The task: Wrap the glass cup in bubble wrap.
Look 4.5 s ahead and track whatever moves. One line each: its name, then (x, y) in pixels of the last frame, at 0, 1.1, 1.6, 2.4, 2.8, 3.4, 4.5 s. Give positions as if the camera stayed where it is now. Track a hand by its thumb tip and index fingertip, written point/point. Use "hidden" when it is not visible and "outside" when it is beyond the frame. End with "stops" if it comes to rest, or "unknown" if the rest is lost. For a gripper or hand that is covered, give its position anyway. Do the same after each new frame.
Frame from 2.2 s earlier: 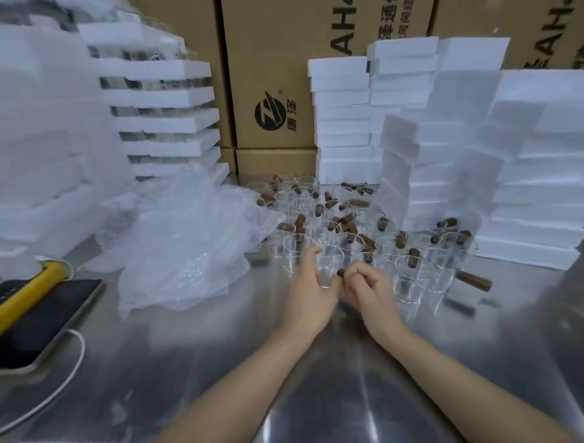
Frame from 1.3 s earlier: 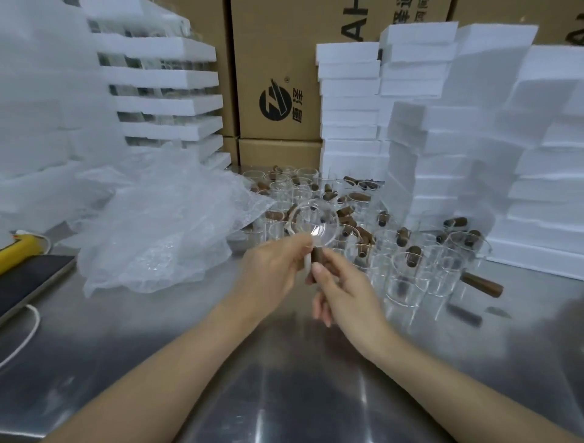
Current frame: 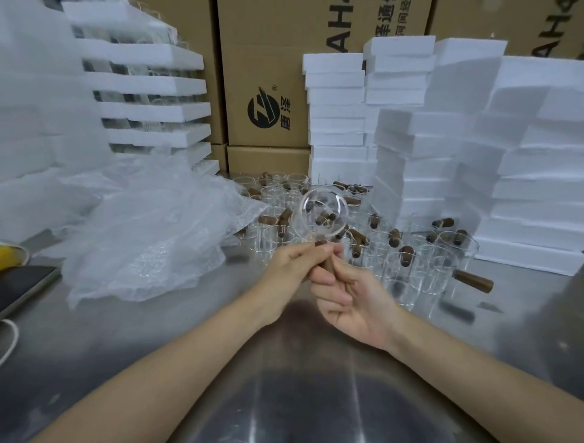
glass cup with wooden handle: (323, 215) (326, 228) (337, 223) (315, 211) (313, 211) (305, 211) (334, 243)
left hand: (332, 248)/(344, 250) (311, 230)/(302, 245) (316, 228)/(324, 235) (317, 227)/(337, 224) (303, 219)/(330, 218) (284, 221)/(311, 221) (233, 217)/(250, 198)
right hand: (324, 255)/(320, 255) (328, 242)/(333, 225) (330, 241)/(351, 231) (332, 260)/(331, 221) (326, 261)/(331, 212) (328, 273)/(312, 233) (336, 246)/(329, 238)

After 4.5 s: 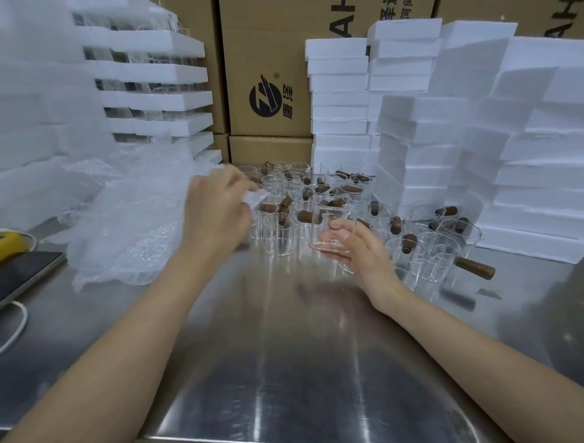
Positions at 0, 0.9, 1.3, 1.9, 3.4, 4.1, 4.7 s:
glass cup with wooden handle: (332, 228) (371, 203) (364, 213) (362, 216) (388, 191) (406, 190) (381, 187)
bubble wrap pouch: (254, 196) (311, 202) (304, 217) (298, 231) (312, 225) (305, 230) (287, 240)
second bubble wrap pouch: hidden (260, 191) (262, 189) (251, 131) (190, 157) (190, 157) hidden
left hand: (232, 203)/(249, 184) (299, 238)/(299, 200) (325, 252)/(307, 247) (207, 166)/(230, 150) (255, 202)/(258, 184) (283, 204)/(267, 196) (276, 204)/(273, 216)
right hand: (334, 232)/(327, 224) (372, 209)/(364, 204) (369, 208)/(358, 203) (368, 210)/(359, 218) (407, 191)/(371, 188) (424, 193)/(387, 190) (403, 183)/(365, 188)

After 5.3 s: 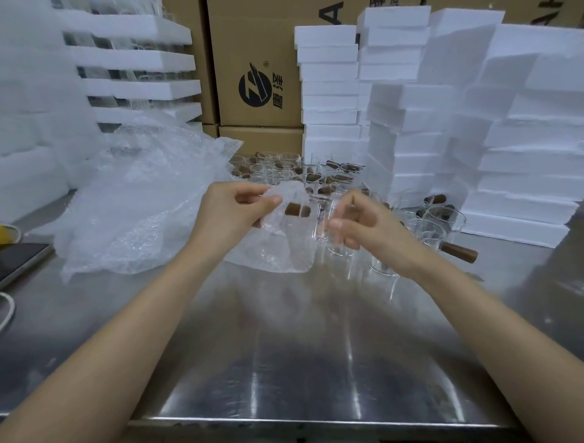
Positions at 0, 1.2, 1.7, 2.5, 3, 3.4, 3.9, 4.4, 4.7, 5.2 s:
glass cup with wooden handle: (338, 217) (325, 190) (303, 193) (278, 176) (285, 233) (276, 255) (295, 213) (295, 242) (291, 250) (298, 250)
bubble wrap pouch: (276, 230) (348, 222) (334, 220) (299, 196) (272, 265) (254, 276) (285, 183) (299, 230) (294, 241) (298, 247)
left hand: (277, 194)/(273, 193) (355, 253)/(330, 210) (324, 206)/(313, 192) (273, 204)/(293, 201) (267, 235)/(280, 234) (284, 251)/(283, 251) (271, 180)/(286, 186) (290, 196)/(277, 233) (299, 222)/(266, 249) (312, 237)/(295, 249)

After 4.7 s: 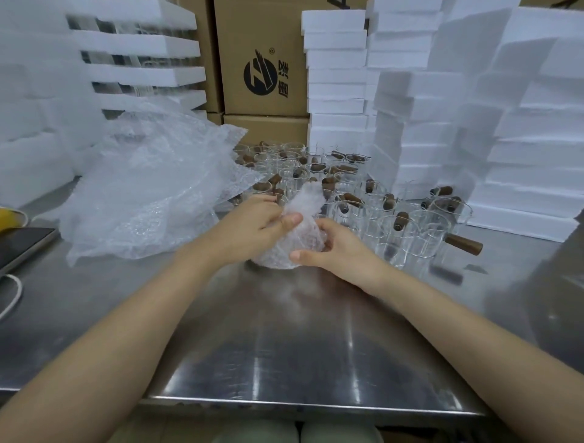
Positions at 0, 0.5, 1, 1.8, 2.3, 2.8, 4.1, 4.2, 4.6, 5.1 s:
glass cup with wooden handle: (294, 239) (301, 239) (301, 249) (298, 246) (310, 247) (302, 252) (329, 206) (324, 213) (304, 225) (305, 218)
bubble wrap pouch: (297, 230) (301, 236) (301, 251) (298, 248) (310, 251) (299, 252) (327, 201) (321, 207) (302, 220) (305, 216)
left hand: (302, 211)/(268, 237) (315, 226)/(298, 239) (298, 225)/(314, 210) (299, 226)/(299, 224) (322, 250)/(295, 261) (303, 225)/(305, 223) (311, 188)/(296, 189) (311, 195)/(325, 201) (294, 210)/(294, 223) (300, 204)/(295, 164)
right hand: (286, 254)/(295, 228) (312, 221)/(307, 218) (312, 233)/(306, 246) (301, 256)/(318, 256) (307, 250)/(311, 254) (299, 278)/(302, 220) (312, 229)/(353, 189) (305, 230)/(345, 189) (288, 256)/(305, 207) (302, 223)/(313, 192)

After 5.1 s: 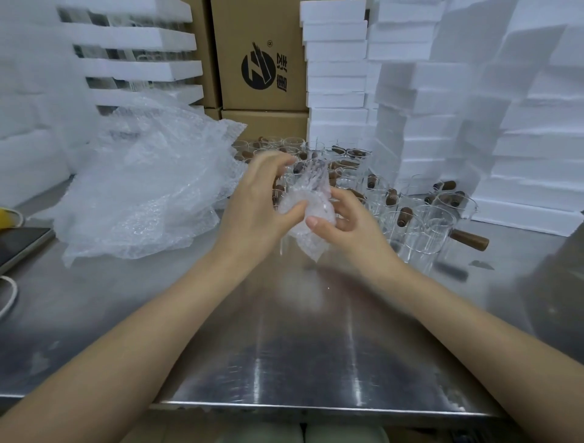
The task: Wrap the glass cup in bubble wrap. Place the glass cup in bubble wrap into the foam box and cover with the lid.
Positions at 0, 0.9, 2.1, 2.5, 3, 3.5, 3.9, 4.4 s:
glass cup with wooden handle: (308, 215) (301, 192) (295, 237) (301, 239) (319, 229) (320, 221) (319, 222) (312, 212)
bubble wrap pouch: (308, 212) (303, 192) (298, 235) (303, 239) (325, 229) (328, 221) (325, 222) (318, 212)
white foam box base: (417, 100) (417, 100) (417, 100) (417, 100) (417, 100) (417, 100) (416, 98) (324, 78)
white foam box lid: (419, 76) (419, 76) (419, 76) (419, 76) (419, 76) (419, 76) (414, 70) (374, 25)
left hand: (302, 200)/(296, 158) (299, 183)/(300, 169) (314, 239)/(323, 191) (326, 240)/(319, 170) (330, 241)/(335, 181) (334, 239)/(337, 184) (321, 234)/(333, 194) (317, 220)/(311, 177)
right hand: (305, 220)/(314, 188) (351, 173)/(326, 182) (321, 227)/(322, 225) (322, 223)/(329, 223) (403, 136)/(389, 133) (420, 118)/(434, 41) (422, 118)/(429, 59) (363, 114)/(424, 37)

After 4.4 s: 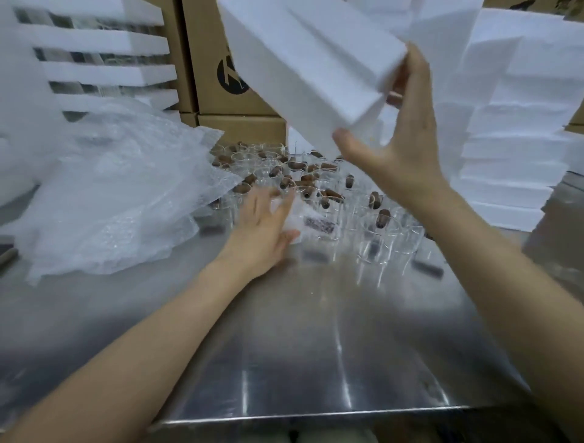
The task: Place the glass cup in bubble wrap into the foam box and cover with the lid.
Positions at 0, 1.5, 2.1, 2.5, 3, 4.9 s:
glass cup with wooden handle: (292, 219) (289, 217) (283, 215) (288, 192) (273, 196) (245, 260)
bubble wrap pouch: (297, 219) (291, 217) (283, 214) (286, 188) (271, 193) (248, 260)
white foam box base: (297, 91) (217, 288) (240, 290) (249, 275) (268, 262) (268, 306)
white foam box lid: (342, 41) (327, 294) (332, 292) stops
left hand: (298, 227)/(289, 184) (201, 256)/(219, 209) (219, 267)/(227, 251) (233, 263)/(241, 232) (238, 244)/(230, 188) (207, 266)/(185, 264)
right hand: (337, 124)/(392, 50) (332, 276)/(365, 307) (303, 219)/(293, 210) (311, 191)/(306, 183) (281, 198)/(291, 197) (290, 273)/(283, 237)

